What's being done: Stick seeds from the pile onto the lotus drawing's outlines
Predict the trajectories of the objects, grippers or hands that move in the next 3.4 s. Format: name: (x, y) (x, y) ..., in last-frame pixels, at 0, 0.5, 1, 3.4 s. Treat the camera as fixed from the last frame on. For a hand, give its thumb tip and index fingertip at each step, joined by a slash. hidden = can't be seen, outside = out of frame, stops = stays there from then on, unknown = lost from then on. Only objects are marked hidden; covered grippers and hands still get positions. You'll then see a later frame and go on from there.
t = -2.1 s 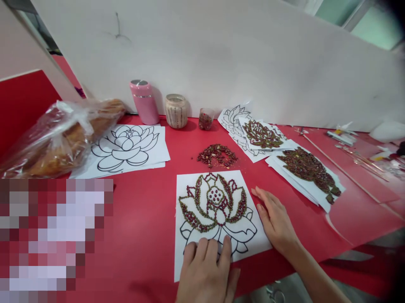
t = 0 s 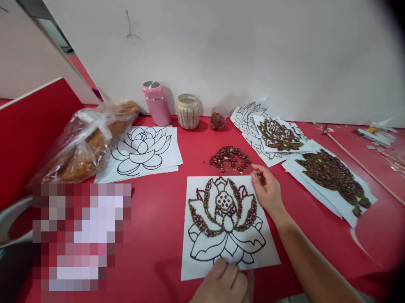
left hand: (245, 276)/(248, 274) (254, 288)/(251, 256) (256, 300)/(243, 259) (248, 241)/(255, 238)
right hand: (254, 175)/(252, 167) (255, 177)/(255, 169) (248, 170)/(247, 163) (229, 165)/(227, 163)

